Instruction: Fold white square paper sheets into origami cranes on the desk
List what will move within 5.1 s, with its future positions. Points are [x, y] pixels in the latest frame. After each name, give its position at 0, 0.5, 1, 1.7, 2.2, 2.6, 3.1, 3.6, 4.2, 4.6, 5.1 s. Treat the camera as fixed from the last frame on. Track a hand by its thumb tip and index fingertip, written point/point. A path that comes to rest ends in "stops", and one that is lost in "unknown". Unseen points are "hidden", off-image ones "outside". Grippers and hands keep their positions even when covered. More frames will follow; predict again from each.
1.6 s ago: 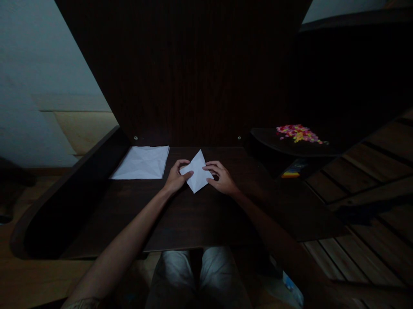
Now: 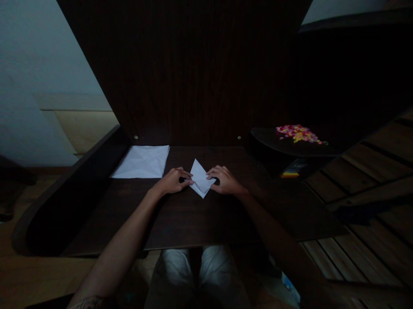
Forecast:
left hand: [193, 183]/[195, 183] [195, 189]/[197, 170] [193, 177]/[196, 174] [192, 185]/[199, 167] [199, 182]/[196, 162] [199, 180]/[202, 177] [200, 184]/[199, 175] [202, 185]/[201, 175] [193, 183]/[203, 179] [195, 184]/[200, 183] [199, 189]/[203, 186]
right hand: [211, 186]/[207, 182] [208, 187]/[203, 178] [206, 184]/[204, 176] [209, 177]/[211, 173] [209, 177]/[210, 174] [208, 175]/[209, 173] [210, 179]/[209, 174] [207, 178]/[205, 178] [207, 178]/[202, 170] [208, 182]/[203, 170] [209, 176]/[207, 175]

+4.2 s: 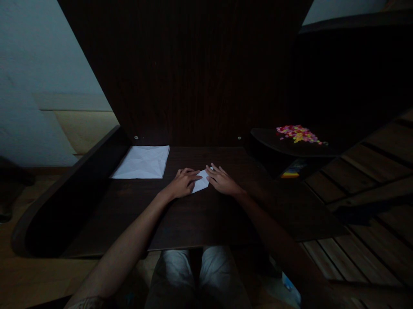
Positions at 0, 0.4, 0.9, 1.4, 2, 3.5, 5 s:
left hand: [194, 184]/[204, 179] [195, 184]/[200, 183] [200, 189]/[203, 187] [201, 184]/[204, 177] [200, 185]/[203, 182] [198, 181]/[198, 178] [196, 175]/[198, 175]

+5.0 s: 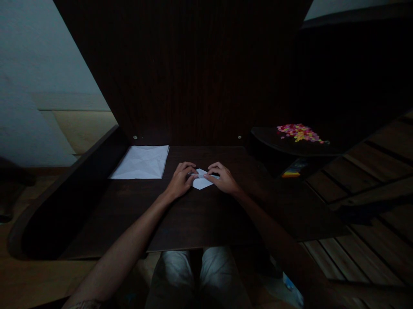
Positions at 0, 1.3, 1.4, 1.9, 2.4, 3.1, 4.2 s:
left hand: [196, 175]/[197, 175] [197, 188]/[198, 186] [198, 190]/[198, 186] [200, 190]/[198, 184] [197, 182]/[201, 181] [197, 184]/[199, 182] [199, 184]/[202, 179]
right hand: [205, 176]/[206, 177] [206, 189]/[204, 188] [205, 190]/[204, 189] [205, 188]/[204, 188] [205, 182]/[200, 179] [205, 181]/[202, 183] [202, 189]/[198, 181]

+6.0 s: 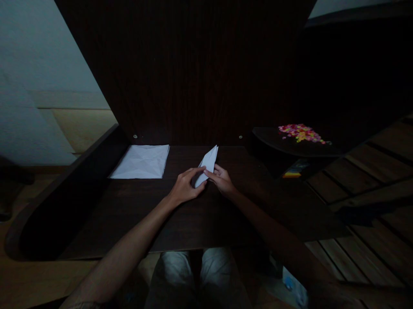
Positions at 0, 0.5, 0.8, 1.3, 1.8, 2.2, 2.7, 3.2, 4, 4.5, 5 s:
folded white origami paper: [206, 167] [208, 173] [207, 177] [202, 172] [199, 174] [199, 176] [202, 183] [199, 177] [200, 177] [202, 172] [203, 173]
left hand: [205, 182]/[207, 169] [199, 169]/[199, 169] [205, 176]/[203, 177] [201, 172]/[198, 173] [201, 173]/[200, 171] [202, 174]/[201, 172] [206, 181]/[208, 177] [203, 175]/[202, 172] [202, 172]/[201, 173] [201, 174]/[195, 169] [204, 175]/[201, 178]
right hand: [205, 172]/[205, 166] [208, 172]/[208, 165] [206, 176]/[206, 168] [205, 172]/[208, 173] [211, 167]/[208, 174] [206, 173]/[205, 174] [205, 173]/[210, 180] [204, 174]/[207, 180] [203, 174]/[208, 178] stops

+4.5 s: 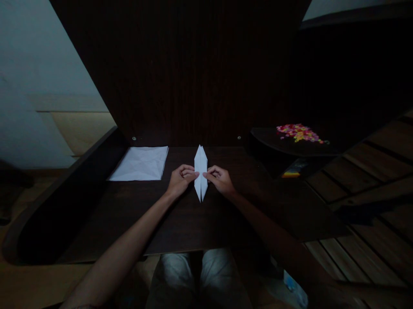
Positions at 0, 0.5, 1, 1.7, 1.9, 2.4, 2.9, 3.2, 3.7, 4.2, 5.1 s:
folded white origami paper: [201, 173] [201, 174] [201, 175] [201, 178] [201, 178] [201, 178] [199, 169] [199, 173] [198, 181] [202, 188] [199, 181]
left hand: [200, 175]/[194, 171] [203, 176]/[199, 179] [203, 175]/[199, 181] [206, 181]/[203, 184] [207, 185]/[203, 183] [198, 178]/[197, 182] [200, 173]/[200, 171] [200, 175]/[199, 171] [202, 174]/[203, 178] [207, 185]/[208, 185] [203, 177]/[203, 176]

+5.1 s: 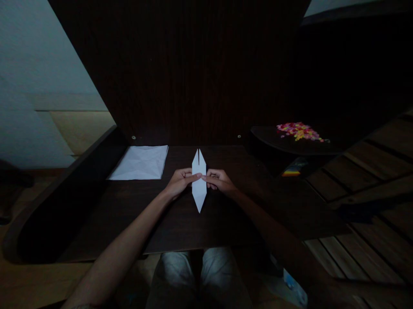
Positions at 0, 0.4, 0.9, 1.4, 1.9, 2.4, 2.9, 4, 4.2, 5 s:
folded white origami paper: [199, 180] [199, 177] [200, 174] [201, 175] [200, 174] [202, 179] [204, 190] [201, 183] [202, 184] [201, 179]
left hand: [203, 175]/[203, 175] [199, 171]/[199, 174] [199, 173]/[191, 166] [196, 176]/[198, 170] [199, 173]/[197, 171] [201, 174]/[200, 166] [205, 181]/[203, 183] [201, 174]/[200, 174] [202, 175]/[201, 176] [201, 173]/[188, 174]
right hand: [202, 176]/[208, 183] [203, 174]/[207, 180] [206, 172]/[208, 166] [208, 174]/[205, 170] [204, 174]/[206, 173] [204, 174]/[208, 163] [204, 172]/[208, 179] [201, 176]/[208, 184] [202, 178]/[207, 180] [204, 175]/[202, 173]

